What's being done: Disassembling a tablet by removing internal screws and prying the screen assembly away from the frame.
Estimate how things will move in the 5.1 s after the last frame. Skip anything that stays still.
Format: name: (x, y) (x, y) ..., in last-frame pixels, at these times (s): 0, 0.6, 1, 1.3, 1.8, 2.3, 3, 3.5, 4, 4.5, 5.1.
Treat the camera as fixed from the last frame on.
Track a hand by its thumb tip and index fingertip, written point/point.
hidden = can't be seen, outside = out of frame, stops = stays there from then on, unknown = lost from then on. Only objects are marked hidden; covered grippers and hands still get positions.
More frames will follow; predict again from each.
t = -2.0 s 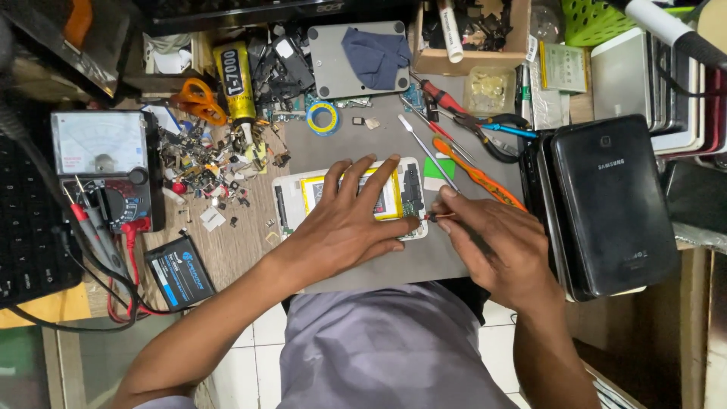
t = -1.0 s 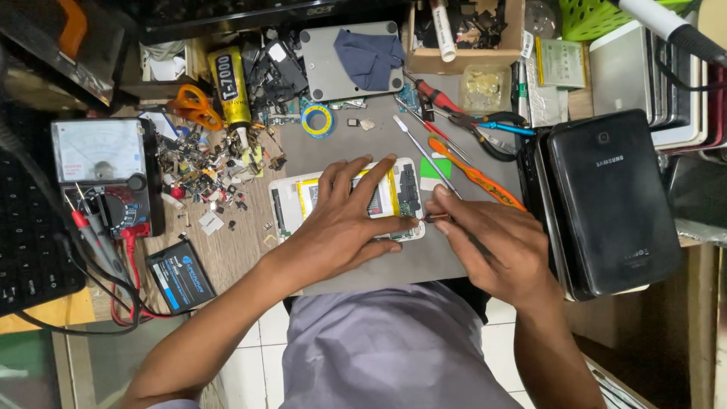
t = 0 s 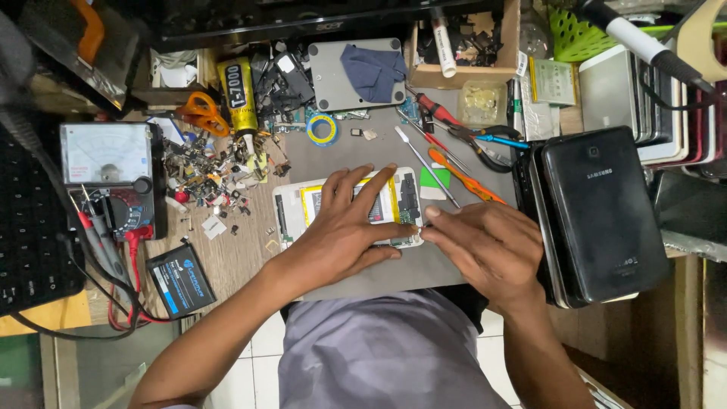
red precision screwdriver: (441, 227) (440, 227) (437, 227) (439, 227) (492, 214) (493, 213) (493, 219) (509, 223) (505, 232) (503, 233) (496, 235)
left hand: (402, 252)/(414, 233) (400, 250)/(413, 218) (404, 251)/(414, 217) (402, 250)/(414, 217) (402, 249)/(412, 219) (425, 246)/(422, 211) (441, 231)/(438, 216) (437, 228)/(436, 225) (437, 236)/(439, 232) (435, 237)/(438, 232) (437, 243)/(435, 236)
right hand: (423, 229)/(434, 211) (440, 232)/(434, 210) (430, 230)/(427, 216) (436, 231)/(429, 217) (488, 215)/(511, 186) (489, 214)/(517, 185) (486, 220)/(531, 183) (495, 228)/(559, 187) (494, 238)/(570, 196) stops

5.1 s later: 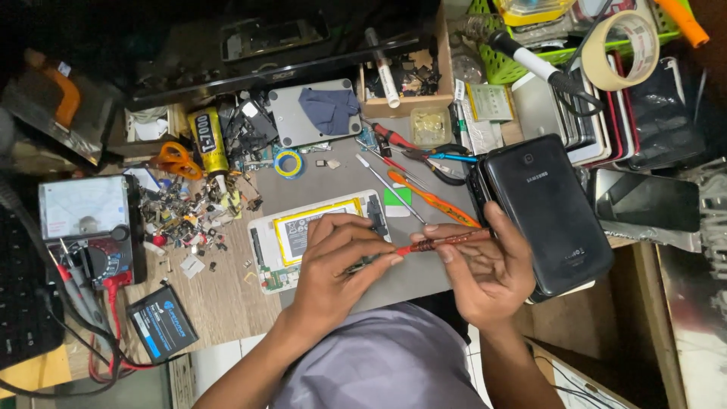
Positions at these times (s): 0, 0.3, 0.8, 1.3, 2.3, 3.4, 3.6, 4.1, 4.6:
red precision screwdriver: (446, 241) (438, 235) (413, 228) (409, 228) (395, 234) stops
left hand: (398, 255)/(394, 249) (375, 264)/(366, 223) (361, 270)/(366, 250) (359, 269)/(369, 242) stops
right hand: (444, 249)/(495, 200) (434, 241)/(485, 198) (410, 233)/(421, 200) (401, 233)/(410, 201) (392, 237)/(380, 215) (391, 235)/(389, 215) (391, 235)/(388, 216) (389, 234)/(382, 217) (389, 232)/(389, 215)

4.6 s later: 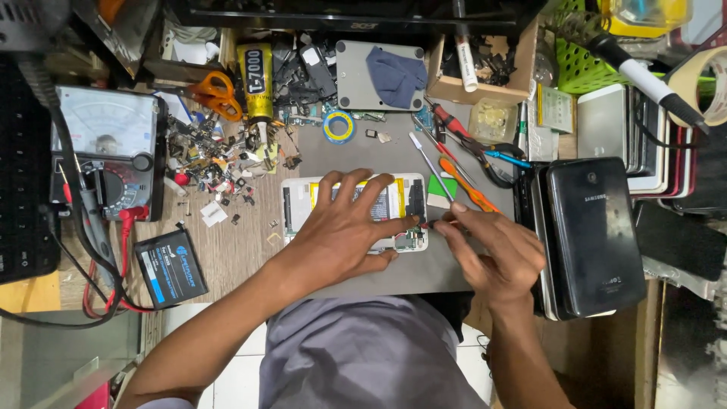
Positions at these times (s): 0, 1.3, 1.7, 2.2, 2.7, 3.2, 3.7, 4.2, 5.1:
opened white tablet with yellow-edged battery: (354, 215) (354, 215) (354, 215) (354, 215) (355, 215) (354, 214) (352, 216) (378, 199) (372, 222)
red precision screwdriver: (450, 226) (454, 227) (454, 226) (454, 225) (453, 225) (458, 224) (481, 225) (515, 203) (470, 198)
left hand: (392, 252)/(407, 228) (392, 253)/(408, 228) (391, 252)/(409, 227) (386, 254)/(398, 207) (387, 252)/(397, 203) (389, 254)/(399, 198) (386, 252)/(406, 185) (423, 234)/(360, 117) (375, 170)/(341, 138)
right hand: (445, 222)/(454, 205) (452, 229)/(455, 206) (448, 229)/(464, 206) (445, 234)/(467, 205) (444, 231)/(466, 204) (444, 229)/(471, 197) (476, 230)/(527, 199) (520, 232)/(546, 222) (472, 214)/(465, 187)

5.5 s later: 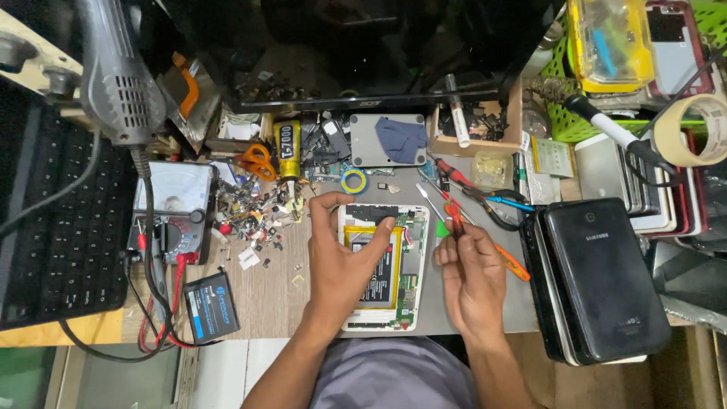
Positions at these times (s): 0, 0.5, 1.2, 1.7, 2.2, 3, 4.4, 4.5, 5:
opened white tablet with yellow-edged battery: (382, 267) (383, 273) (395, 289) (389, 291) (383, 289) stops
red precision screwdriver: (458, 229) (452, 227) (463, 222) (466, 239) (539, 271) (487, 264) (460, 261) (458, 258) (454, 260)
left hand: (385, 221)/(350, 204) (388, 223)/(370, 209) (359, 243)/(366, 208) (364, 228)/(369, 218) (439, 259)/(429, 253) (442, 331)/(433, 265) (440, 332)/(439, 265) (435, 331)/(435, 268) (434, 335)/(433, 267)
right hand: (465, 239)/(457, 229) (431, 247)/(445, 222) (447, 245)/(451, 220) (454, 263)/(461, 239) (544, 277)/(549, 265) (482, 263)/(488, 255) (446, 272)/(451, 236) (470, 269)/(469, 220) (473, 266)/(467, 228)

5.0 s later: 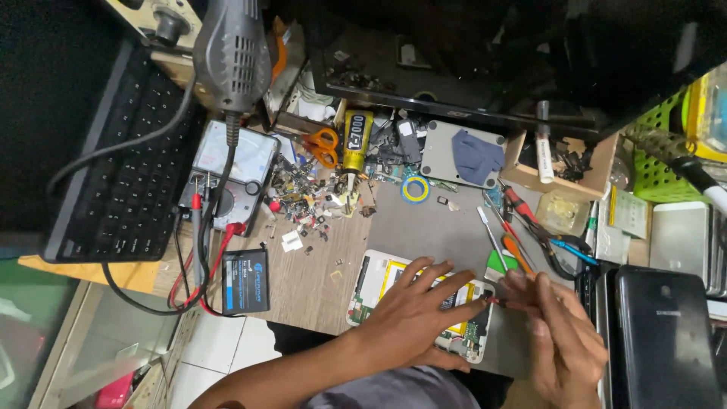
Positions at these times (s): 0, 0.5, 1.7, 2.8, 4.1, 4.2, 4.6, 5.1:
opened white tablet with yellow-edged battery: (421, 306) (422, 303) (425, 303) (426, 302) (438, 297) (446, 282) (445, 266) (453, 278)
red precision screwdriver: (519, 306) (519, 301) (514, 305) (514, 306) (533, 268) (514, 264) stops
left hand: (470, 372)/(485, 303) (470, 364)/(486, 301) (478, 364)/(487, 300) (480, 365)/(488, 303) (468, 349)/(472, 272) (480, 333)/(465, 253) (484, 319)/(459, 234) (473, 283)/(477, 255)
right hand: (538, 317)/(544, 277) (529, 312)/(544, 276) (518, 311)/(513, 289) (516, 311)/(516, 295) (546, 272)/(544, 255) (553, 291)/(535, 263) (492, 292)/(489, 277) (497, 287)/(507, 257)

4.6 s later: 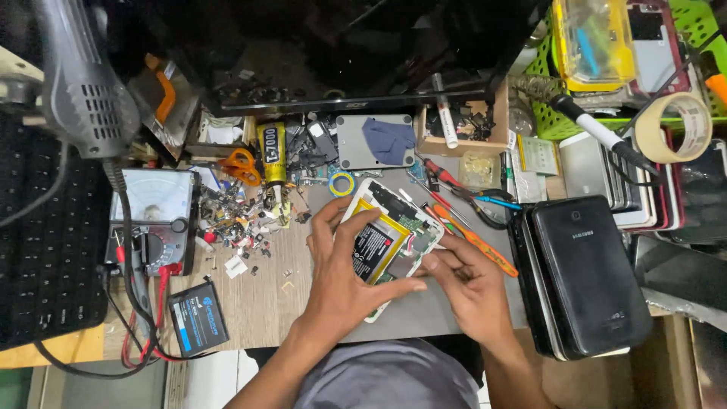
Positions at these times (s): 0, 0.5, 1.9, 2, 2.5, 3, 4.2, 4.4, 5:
opened white tablet with yellow-edged battery: (378, 249) (386, 258) (364, 272) (363, 273) (356, 289) (360, 293) (369, 290) (368, 291) (351, 314)
left hand: (422, 287)/(379, 215) (400, 257)/(396, 230) (353, 262)/(336, 288) (351, 270)/(330, 272) (348, 283)/(349, 270) (354, 272)/(357, 272) (363, 266)/(362, 245) (358, 266)/(360, 248) (338, 285)/(346, 273)
right hand: (428, 260)/(424, 248) (431, 254)/(435, 225) (404, 253)/(395, 236) (392, 252)/(388, 233) (370, 274)/(365, 238) (366, 284)/(361, 243) (371, 260)/(359, 235) (370, 260)/(357, 236) (357, 281)/(337, 258)

